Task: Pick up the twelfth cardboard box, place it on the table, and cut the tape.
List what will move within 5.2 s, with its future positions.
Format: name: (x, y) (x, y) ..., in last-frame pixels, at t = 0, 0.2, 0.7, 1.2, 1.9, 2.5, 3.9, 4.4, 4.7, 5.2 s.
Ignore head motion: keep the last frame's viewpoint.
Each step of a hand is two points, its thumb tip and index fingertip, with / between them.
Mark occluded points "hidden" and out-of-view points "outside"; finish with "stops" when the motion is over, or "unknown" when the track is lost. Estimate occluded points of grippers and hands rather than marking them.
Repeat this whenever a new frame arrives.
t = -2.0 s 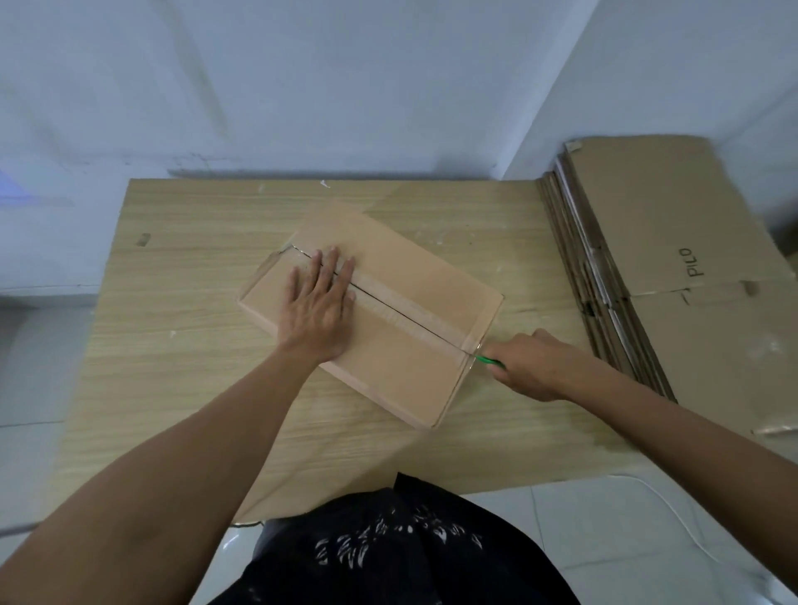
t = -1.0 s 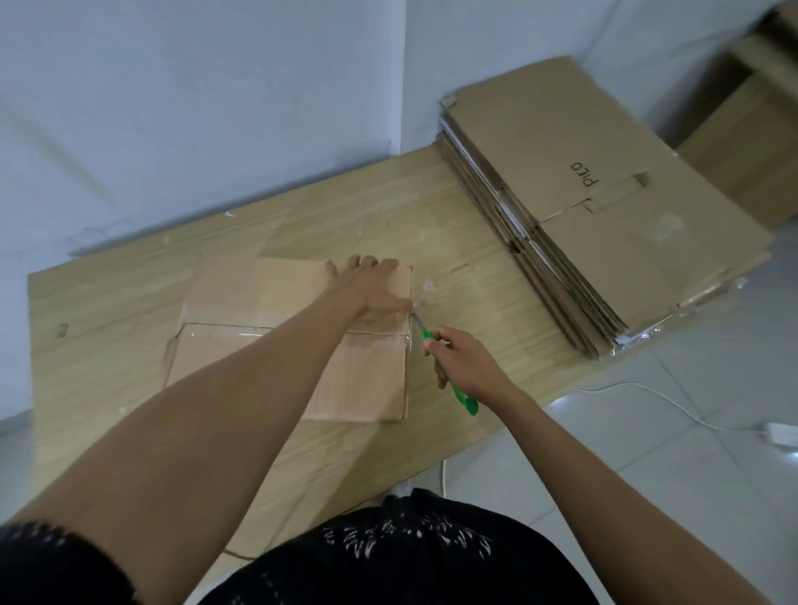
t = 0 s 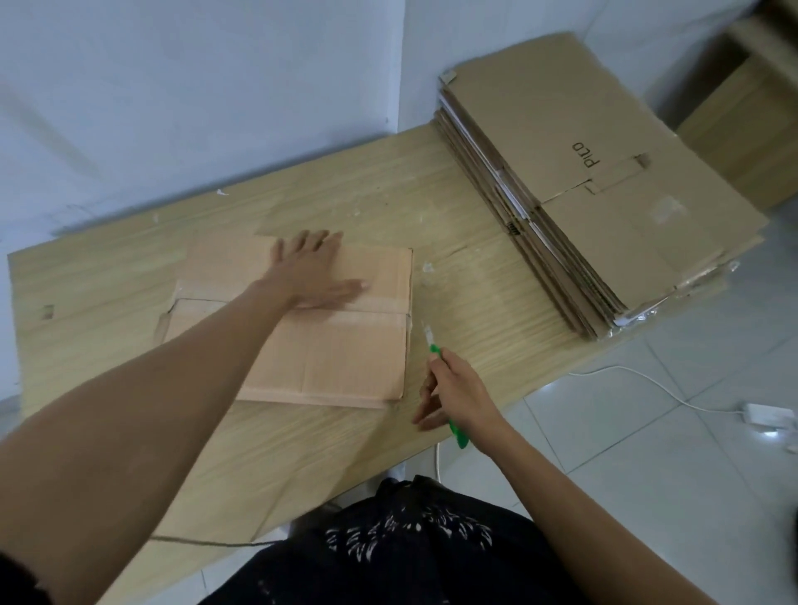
cardboard box with green-edged flaps: (292, 319) (279, 324) (220, 339) (198, 330) (212, 317) (202, 325) (212, 332) (198, 337) (200, 334) (221, 316)
green utility knife: (445, 389) (410, 399) (276, 290) (236, 284) (386, 343) (368, 323) (323, 369) (305, 346) stops
left hand: (367, 278)/(338, 226) (299, 278)/(254, 241) (166, 333)/(179, 384) (218, 371)/(211, 419) (347, 277)/(318, 234) (324, 263)/(300, 224) (155, 304)/(105, 278) (110, 350)/(58, 331) (91, 308)/(74, 306) (35, 264)/(78, 286)
right hand: (432, 360)/(425, 377) (399, 367)/(394, 365) (301, 282)/(304, 281) (287, 312)/(293, 294) (368, 317)/(366, 344) (344, 307)/(351, 335) (344, 338)/(339, 351) (343, 303)/(276, 281) (321, 307)/(286, 292) (366, 261)/(397, 229)

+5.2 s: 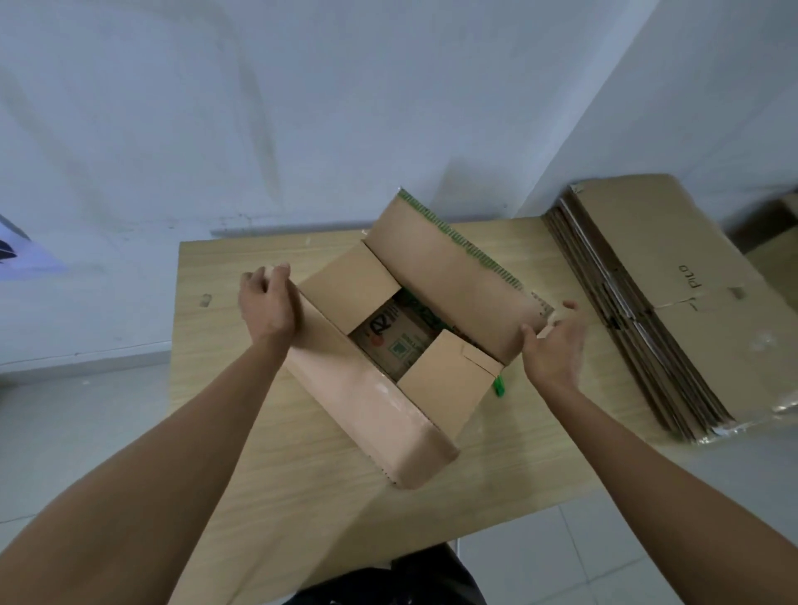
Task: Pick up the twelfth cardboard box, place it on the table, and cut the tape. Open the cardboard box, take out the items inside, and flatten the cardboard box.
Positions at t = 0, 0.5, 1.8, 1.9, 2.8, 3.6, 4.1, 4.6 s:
cardboard box with green-edged flaps: (399, 343) (372, 369) (371, 341) (375, 341) (392, 327) (342, 249) (352, 265) (403, 258)
left hand: (278, 265)/(284, 289) (240, 372)/(249, 356) (231, 358)/(242, 375) (235, 357)/(250, 378) (294, 407)/(327, 394) (224, 307)/(255, 325) (265, 216)/(324, 221) (357, 240)/(386, 221)
right hand: (528, 325)/(561, 305) (441, 361)/(482, 314) (516, 355)/(494, 343) (539, 368)/(522, 354) (371, 440)/(383, 379) (405, 254)/(392, 250) (428, 242)/(390, 253) (513, 250)/(499, 247)

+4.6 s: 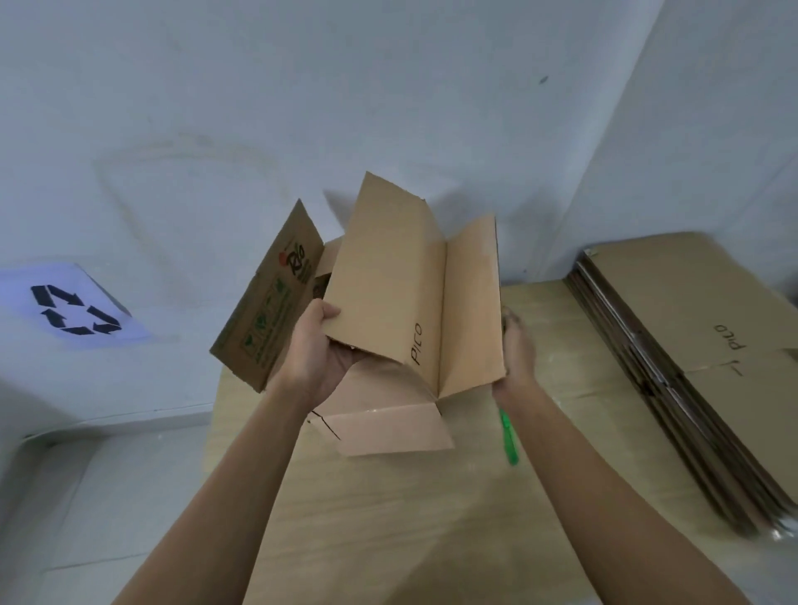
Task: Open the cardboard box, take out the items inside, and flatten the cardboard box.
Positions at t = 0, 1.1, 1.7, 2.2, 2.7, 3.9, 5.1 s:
cardboard box with green-edged flaps: (387, 324) (379, 347) (364, 351) (360, 357) (334, 391) (325, 422) (350, 438)
left hand: (337, 312)/(364, 295) (395, 367)/(386, 365) (368, 422)/(362, 385) (311, 306)/(299, 245) (292, 261)/(272, 281) (258, 313)/(276, 316) (347, 450)/(343, 413)
right hand: (496, 315)/(485, 312) (452, 345)/(439, 348) (433, 352)/(426, 363) (452, 375)/(448, 402) (425, 419)/(415, 372) (414, 407)/(430, 401) (376, 438)/(386, 406)

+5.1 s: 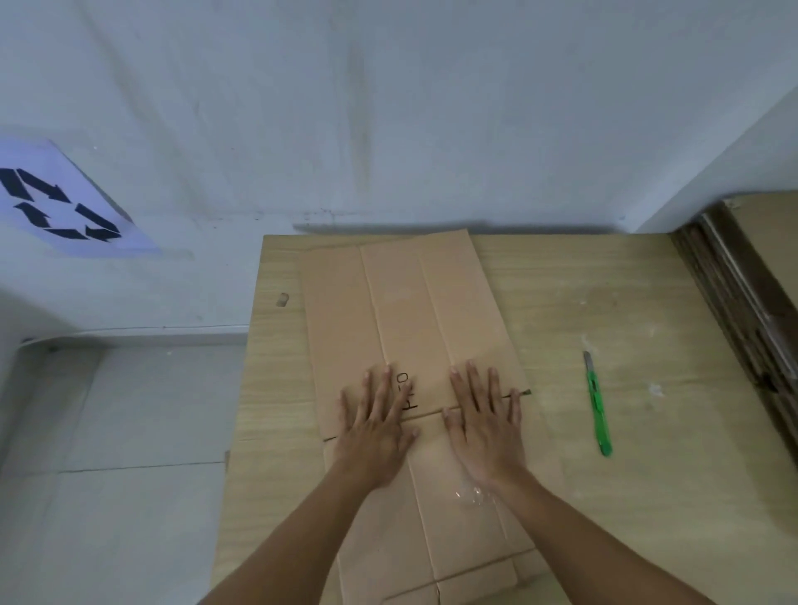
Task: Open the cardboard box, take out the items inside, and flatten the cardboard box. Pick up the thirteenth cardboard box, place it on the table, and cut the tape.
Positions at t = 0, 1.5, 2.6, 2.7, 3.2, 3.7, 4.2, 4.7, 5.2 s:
cardboard box with green-edged flaps: (424, 414) outside outside outside outside stops
left hand: (417, 426)/(407, 377) outside outside outside outside/(758, 343) outside outside outside (62, 482)/(74, 474)
right hand: (447, 411)/(455, 371) outside outside outside outside (611, 481)/(596, 416) (178, 557)/(171, 500) (104, 484)/(129, 443) (208, 504)/(237, 484)

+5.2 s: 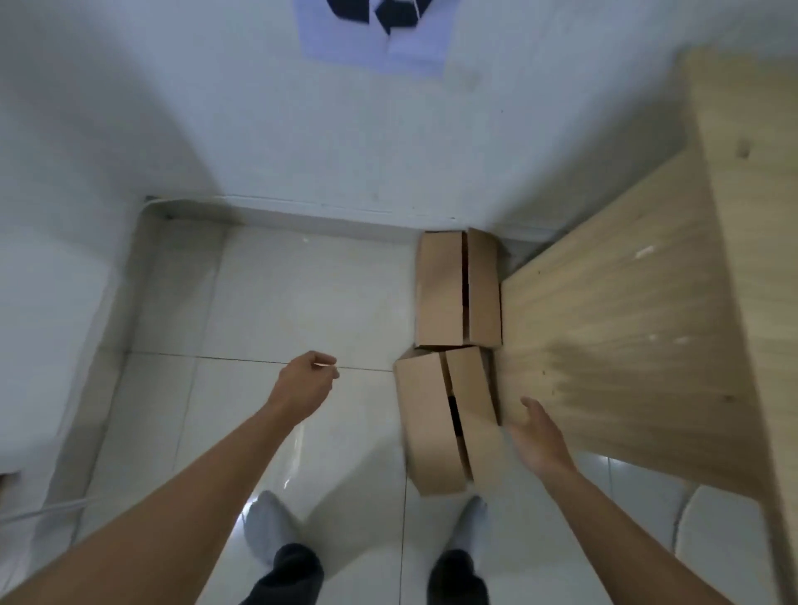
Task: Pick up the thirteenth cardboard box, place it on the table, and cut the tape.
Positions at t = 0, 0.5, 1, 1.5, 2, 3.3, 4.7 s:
plain brown taped cardboard box: (449, 419) (453, 423) (456, 430) (432, 405) (481, 364) outside outside
left hand: (330, 371)/(336, 364) (422, 415)/(399, 407) (429, 419)/(408, 423) (387, 406)/(374, 399) (388, 462)/(400, 440) outside outside
right hand: (509, 422)/(522, 402) (484, 428)/(503, 419) (480, 432)/(495, 435) (461, 465)/(481, 443) outside/(650, 516) outside outside

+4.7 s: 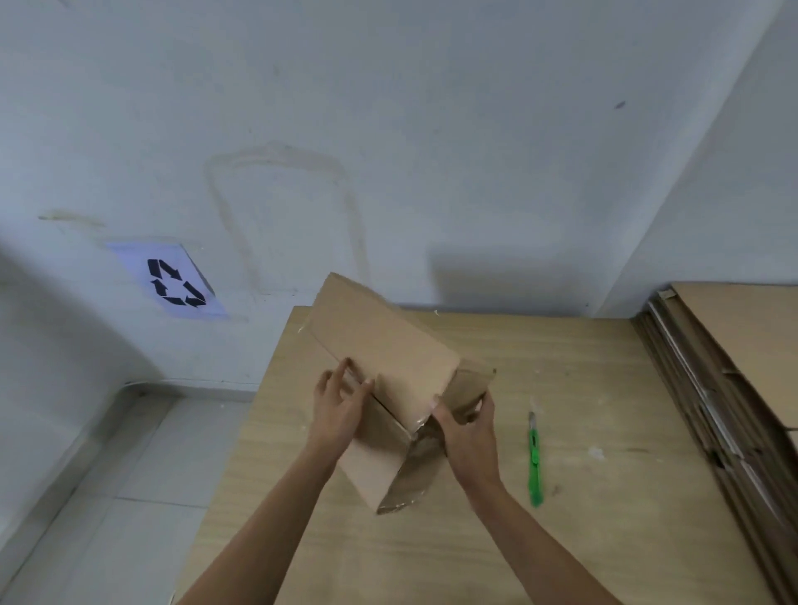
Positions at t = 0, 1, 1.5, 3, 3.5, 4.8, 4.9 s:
green utility knife: (534, 462) (546, 445) (480, 369) (370, 397) (385, 404) (523, 470) (537, 475)
plain brown taped cardboard box: (389, 389) (400, 433) (411, 440) (401, 441) stops
left hand: (371, 374)/(350, 356) (383, 458)/(377, 405) (337, 406)/(308, 405) (308, 398)/(308, 399) (307, 397)/(307, 399) (368, 411)/(364, 380) (368, 411)/(363, 381)
right hand: (425, 402)/(469, 383) (537, 446)/(546, 446) (472, 375)/(478, 385) (341, 389)/(364, 391) (363, 400)/(384, 399) (519, 470)/(541, 470) (533, 477)/(556, 479)

